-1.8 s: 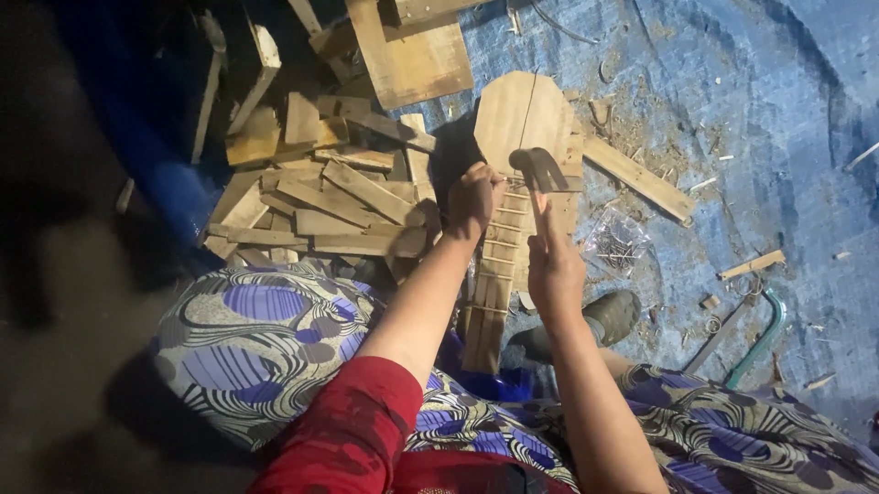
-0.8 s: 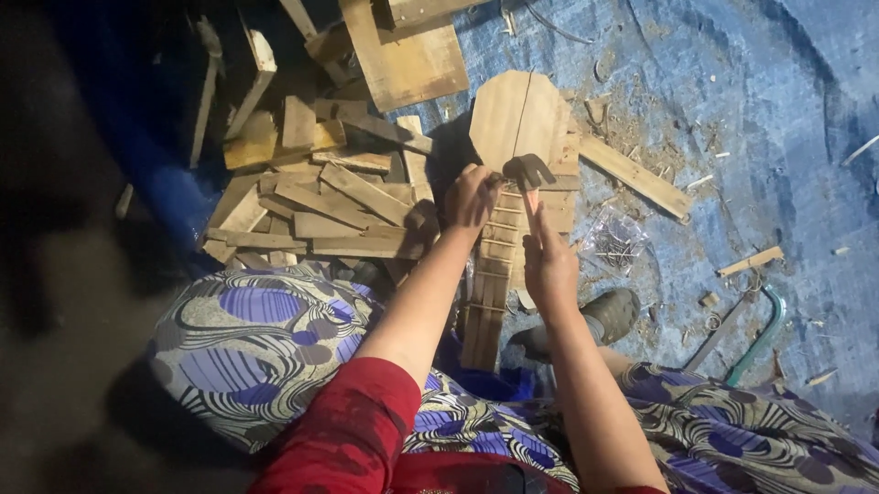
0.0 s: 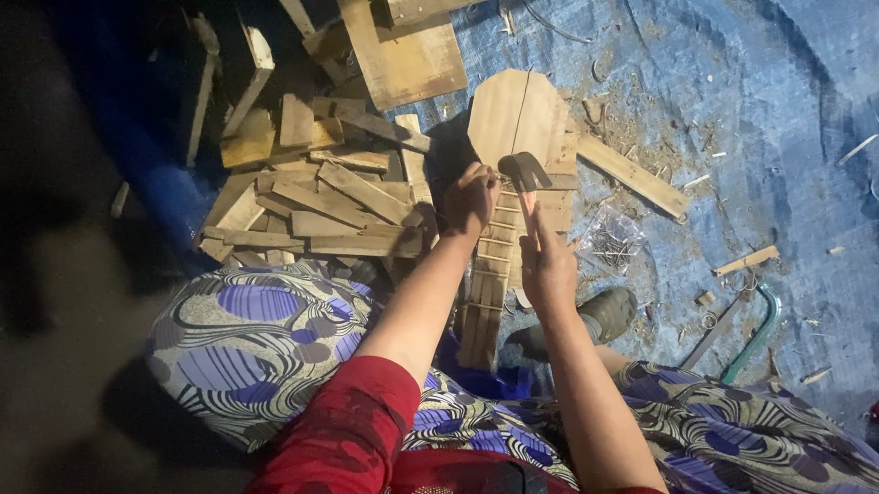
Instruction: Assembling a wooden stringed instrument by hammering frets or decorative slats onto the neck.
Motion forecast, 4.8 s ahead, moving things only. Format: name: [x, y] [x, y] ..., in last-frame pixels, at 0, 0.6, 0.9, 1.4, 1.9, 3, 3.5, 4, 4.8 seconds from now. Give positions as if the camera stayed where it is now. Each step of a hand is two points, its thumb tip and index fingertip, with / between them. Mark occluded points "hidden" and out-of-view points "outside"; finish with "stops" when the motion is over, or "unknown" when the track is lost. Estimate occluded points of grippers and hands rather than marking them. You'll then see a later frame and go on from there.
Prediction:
claw hammer: [529, 204] [525, 206] [535, 204] [534, 205] [532, 204] [553, 192] [550, 189] [561, 201] [540, 203]
left hand: [495, 179]/[493, 183] [497, 185]/[495, 182] [495, 180]/[495, 182] [496, 184]/[493, 183] [507, 209]/[479, 186] [509, 227]/[485, 172] [509, 228]/[479, 174] [501, 178]/[493, 167] [497, 171]/[492, 166]
right hand: [524, 241]/[538, 205] [523, 243]/[535, 208] [528, 239]/[542, 203] [530, 240]/[543, 206] [527, 241]/[542, 205] [544, 227]/[560, 190] [542, 227]/[559, 187] [554, 236]/[574, 200] [538, 237]/[553, 200]

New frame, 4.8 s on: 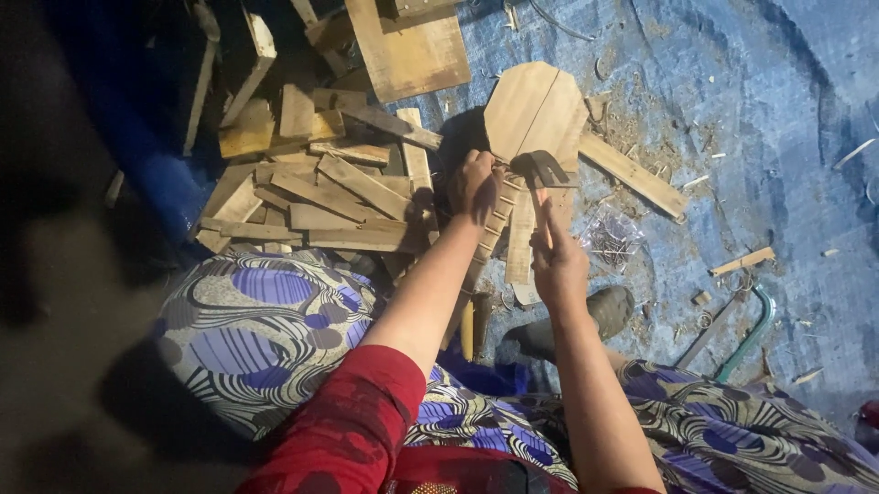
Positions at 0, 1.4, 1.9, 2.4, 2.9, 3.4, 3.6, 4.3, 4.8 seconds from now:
claw hammer: [541, 203] [530, 193] [534, 195] [560, 186] [602, 211] [542, 330] [531, 330] stops
wooden guitar-shaped instrument: [508, 184] [504, 189] [502, 189] [502, 184] [492, 190] stops
left hand: [499, 170]/[494, 166] [485, 245]/[472, 222] [484, 246]/[465, 218] [491, 249]/[467, 216] [493, 252]/[459, 212] [490, 163]/[503, 157] [486, 166]/[494, 161] [473, 161]/[477, 155] [474, 162]/[477, 157]
right hand: [539, 237]/[555, 200] [527, 224]/[530, 179] [536, 224]/[544, 189] [547, 222]/[561, 187] [579, 251]/[617, 203] [546, 359]/[551, 321] [538, 358]/[539, 319] [530, 349]/[534, 315] [529, 350]/[533, 315]

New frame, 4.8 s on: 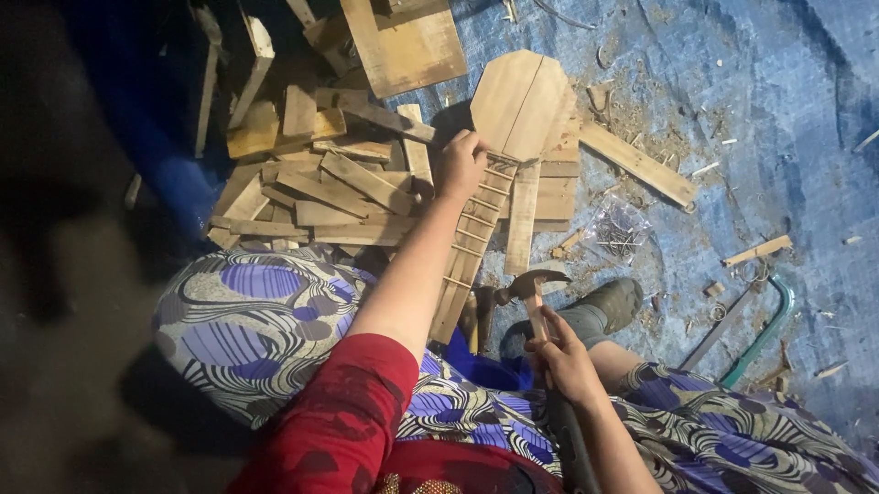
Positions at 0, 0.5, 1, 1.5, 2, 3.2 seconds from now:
claw hammer: [538, 321] [538, 322] [538, 320] [586, 272] [517, 174] [589, 241]
left hand: [480, 155]/[483, 150] [482, 155]/[483, 147] [487, 157]/[489, 152] [485, 157]/[481, 133] [484, 160]/[479, 132] [490, 153]/[491, 149]
right hand: [540, 343]/[545, 307] [541, 344]/[544, 309] [535, 342]/[542, 309] [566, 316]/[604, 265] [518, 225]/[522, 174] [576, 284]/[607, 235]

